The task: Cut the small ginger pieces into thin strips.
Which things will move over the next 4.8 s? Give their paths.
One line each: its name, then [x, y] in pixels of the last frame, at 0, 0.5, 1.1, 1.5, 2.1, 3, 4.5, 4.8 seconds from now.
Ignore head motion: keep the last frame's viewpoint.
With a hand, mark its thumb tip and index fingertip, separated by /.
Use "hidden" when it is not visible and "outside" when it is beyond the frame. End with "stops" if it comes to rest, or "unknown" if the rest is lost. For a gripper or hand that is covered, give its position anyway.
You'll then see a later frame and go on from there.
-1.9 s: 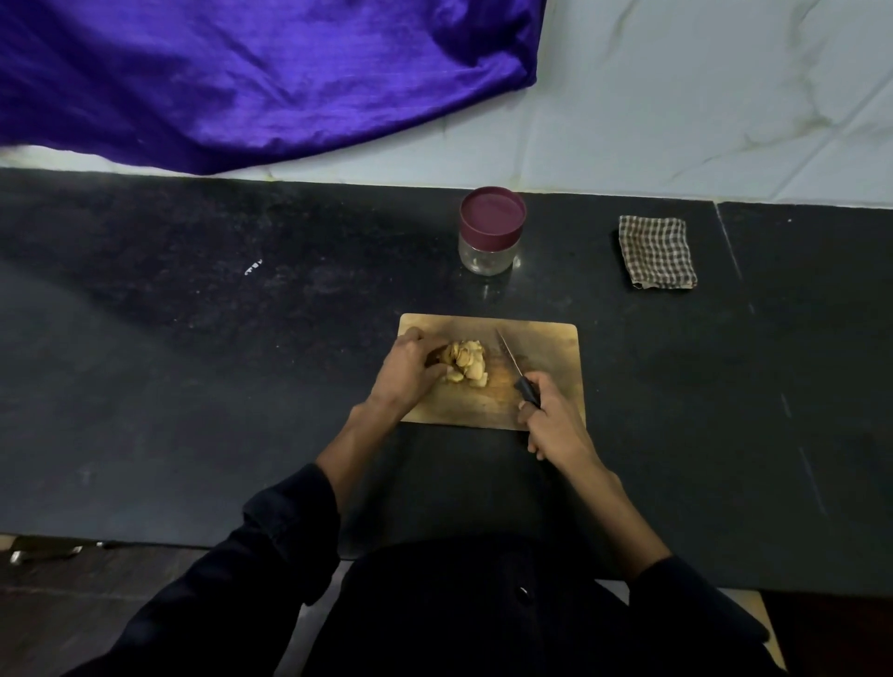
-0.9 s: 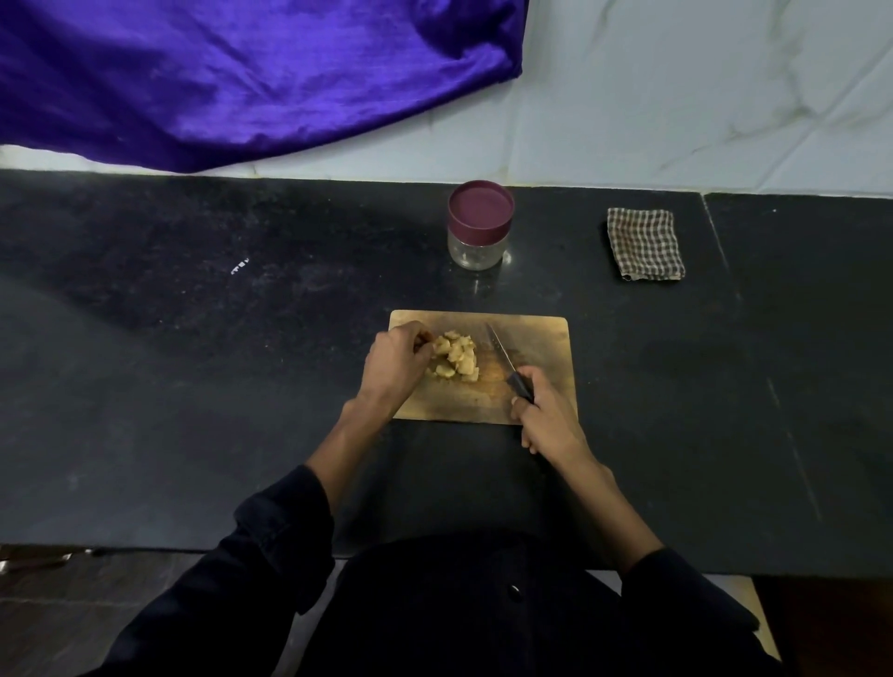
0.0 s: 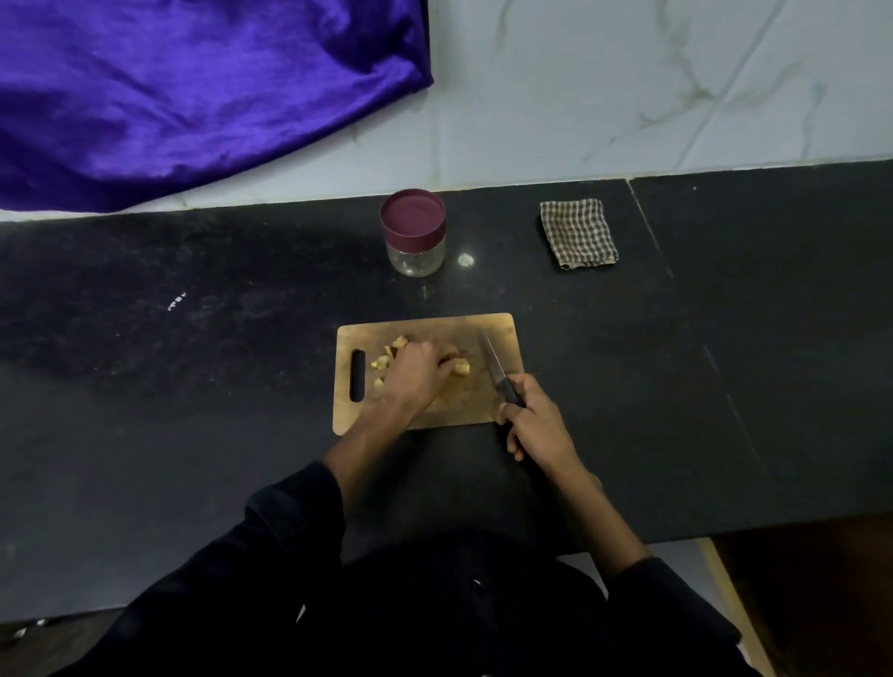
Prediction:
small black-handled knife: [502, 380] [499, 380] [499, 380] [502, 381] [497, 399] stops
left hand: [455, 366]/[460, 356] [450, 367]/[451, 361] [444, 354]/[448, 352] [470, 359]/[478, 353] [432, 357]/[446, 352] [460, 372]/[470, 353] [459, 364]/[474, 346] [463, 370]/[470, 344]
right hand: [506, 407]/[497, 383] [504, 405]/[497, 381] [506, 406]/[497, 384] [506, 407]/[498, 383] [500, 425]/[492, 398] [501, 431]/[491, 406] [501, 431]/[493, 403] [507, 426]/[498, 397]

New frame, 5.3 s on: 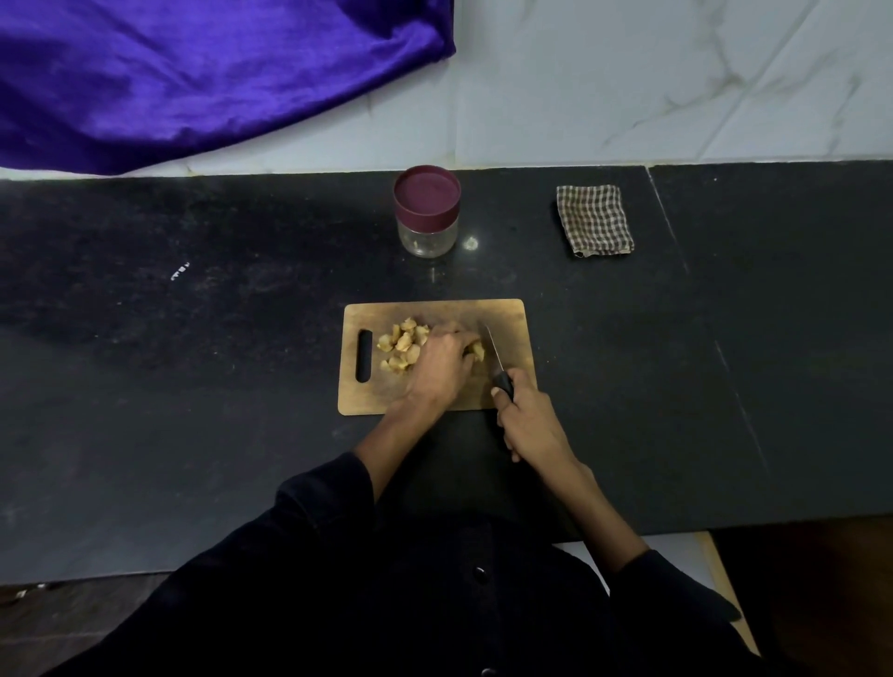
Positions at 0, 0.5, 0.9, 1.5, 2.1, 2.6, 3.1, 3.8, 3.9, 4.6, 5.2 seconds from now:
small black-handled knife: [501, 371] [496, 373] [495, 376] [494, 377] [494, 375] [491, 376] [498, 386] [512, 373] [510, 374] [513, 391] [520, 400]
right hand: [495, 387]/[494, 377] [487, 387]/[493, 398] [486, 390]/[491, 400] [483, 390]/[486, 399] [487, 389]/[489, 396] [482, 393]/[486, 396] [490, 399]/[495, 408] [503, 387]/[500, 393] [501, 388]/[497, 398] [509, 400]/[508, 421] [516, 399]/[524, 435]

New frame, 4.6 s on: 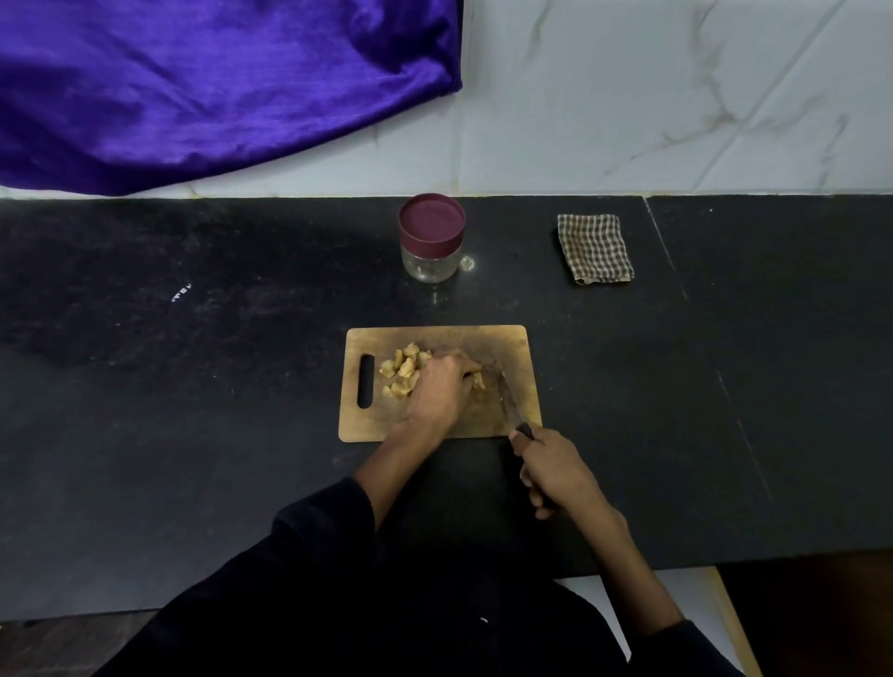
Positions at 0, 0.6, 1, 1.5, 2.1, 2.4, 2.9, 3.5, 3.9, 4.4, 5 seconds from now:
small black-handled knife: [518, 420] [525, 430] [500, 406] [492, 404] [493, 420] [498, 410] [490, 404] [487, 416] [485, 396] [498, 395] [486, 397]
left hand: [470, 375]/[481, 361] [469, 376]/[481, 365] [467, 375]/[478, 368] [466, 376]/[475, 380] [467, 377]/[477, 378] [464, 376]/[474, 376] [467, 376]/[476, 369] [464, 375]/[475, 370] [464, 380]/[475, 378] [462, 375]/[470, 366] [461, 370]/[471, 369]
right hand: [513, 429]/[512, 451] [521, 429]/[529, 466] [493, 420]/[495, 431] [482, 417]/[489, 428] [488, 437]/[495, 448] [488, 421]/[493, 436] [481, 416]/[488, 430] [480, 432]/[486, 443] [480, 411]/[487, 415] [490, 407]/[492, 420] [478, 407]/[481, 422]

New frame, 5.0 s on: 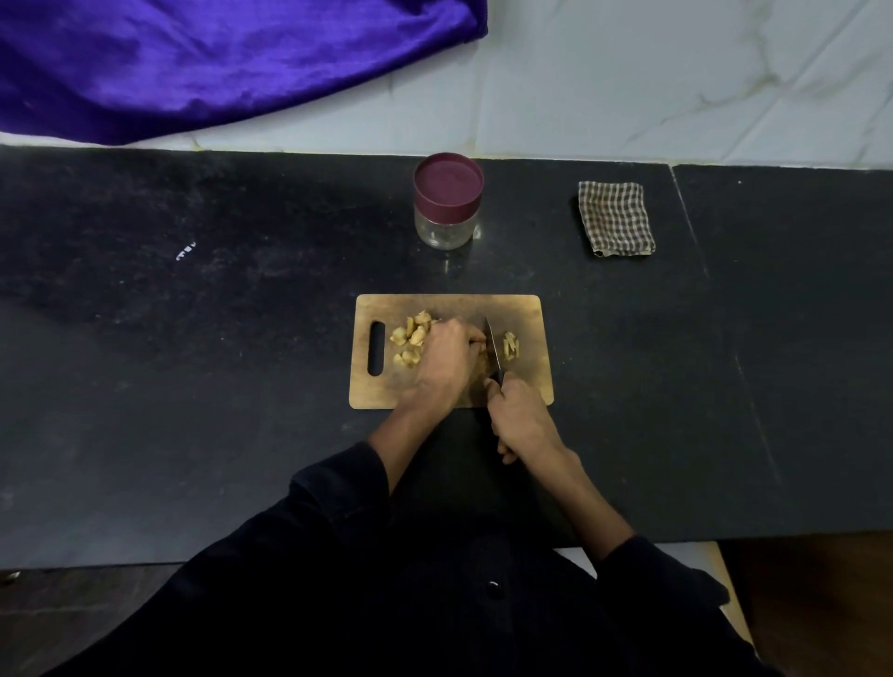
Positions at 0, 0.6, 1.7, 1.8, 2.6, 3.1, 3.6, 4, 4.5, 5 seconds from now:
small black-handled knife: [498, 368] [507, 382] [528, 380] [530, 381] [537, 372] [535, 378] [532, 371] [510, 358] stops
left hand: [473, 341]/[484, 340] [476, 342]/[485, 336] [478, 351]/[504, 327] [484, 352]/[510, 330] [501, 358]/[530, 337] [499, 358]/[532, 336] [436, 325]/[459, 313] [430, 356]/[430, 331] [431, 360]/[426, 335] [452, 342]/[454, 334]
right hand: [490, 379]/[492, 394] [498, 393]/[503, 409] [523, 387]/[536, 387] [525, 390]/[538, 388] [533, 382]/[540, 383] [526, 384]/[535, 388] [529, 383]/[524, 391] [509, 373]/[505, 374] stops

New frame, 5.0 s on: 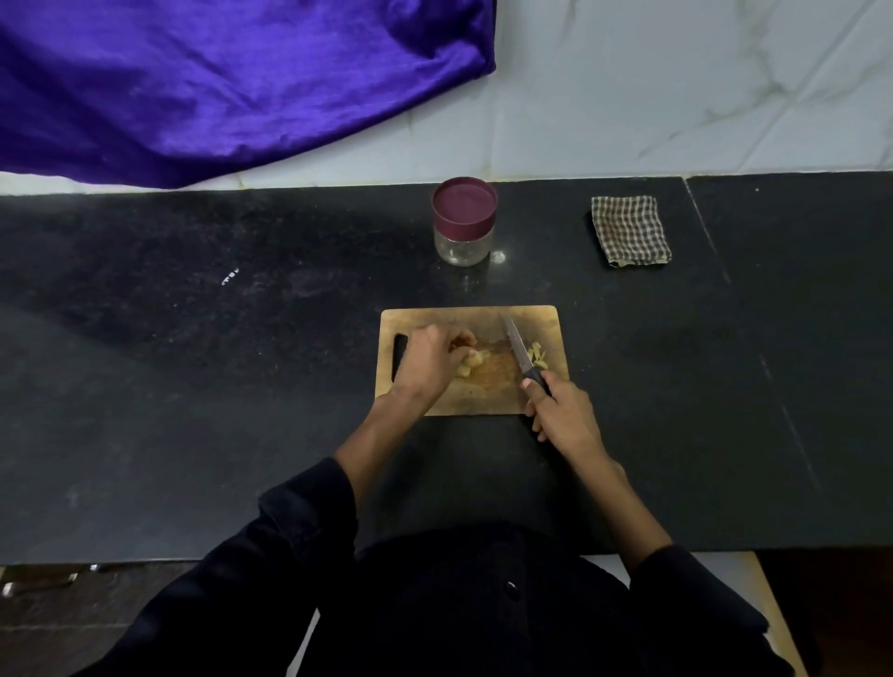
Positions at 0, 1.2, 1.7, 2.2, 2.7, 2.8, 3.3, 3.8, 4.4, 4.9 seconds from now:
small black-handled knife: [527, 367] [531, 366] [530, 366] [531, 367] [532, 367] [533, 366] [532, 368] [526, 378] [513, 382] [513, 401]
small ginger piece: [473, 357] [501, 357] [501, 358] [489, 353] [488, 355] [493, 353] [494, 359] stops
left hand: [471, 350]/[473, 342] [489, 359]/[499, 347] [506, 366]/[501, 348] [486, 355]/[487, 350] [487, 364]/[487, 347] [493, 363]/[493, 345] [500, 372]/[500, 349] [491, 364]/[496, 349] stops
right hand: [527, 381]/[525, 380] [531, 380]/[526, 386] [531, 380]/[526, 386] [530, 379]/[527, 384] [532, 380]/[528, 391] [532, 380]/[529, 391] [532, 380]/[529, 391] [522, 392]/[517, 396] [505, 393]/[512, 406] [509, 420]/[515, 427]

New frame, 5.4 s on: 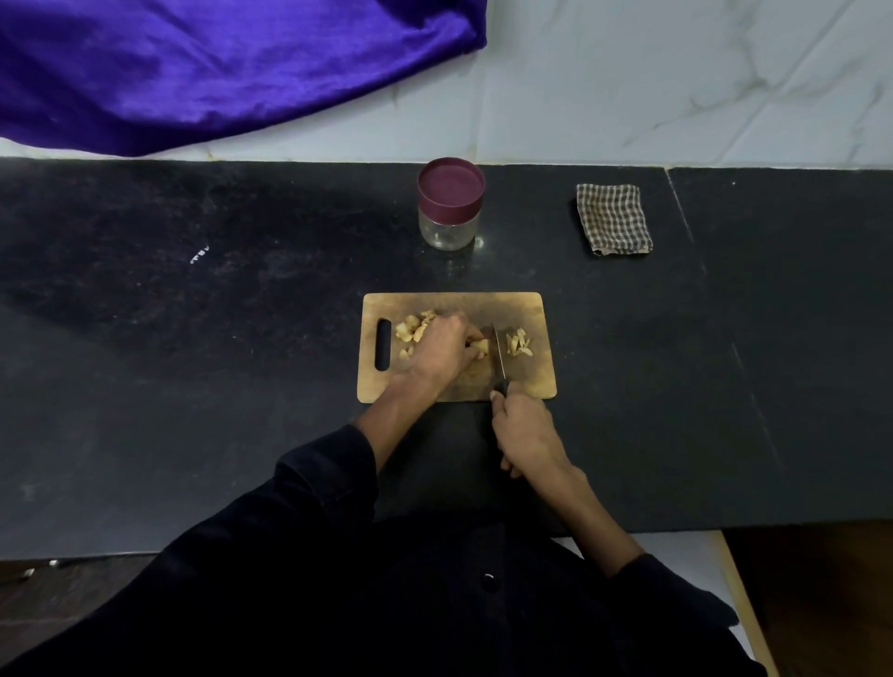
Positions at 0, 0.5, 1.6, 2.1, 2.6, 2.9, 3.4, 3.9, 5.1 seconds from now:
small black-handled knife: [504, 380] [492, 378] [494, 376] [495, 375] [490, 372] [490, 387] [495, 377] stops
right hand: [494, 391]/[496, 407] [484, 397]/[491, 405] [483, 387]/[489, 395] [485, 387]/[489, 404] [481, 384]/[487, 397] [482, 405]/[489, 413] [487, 390]/[491, 406] stops

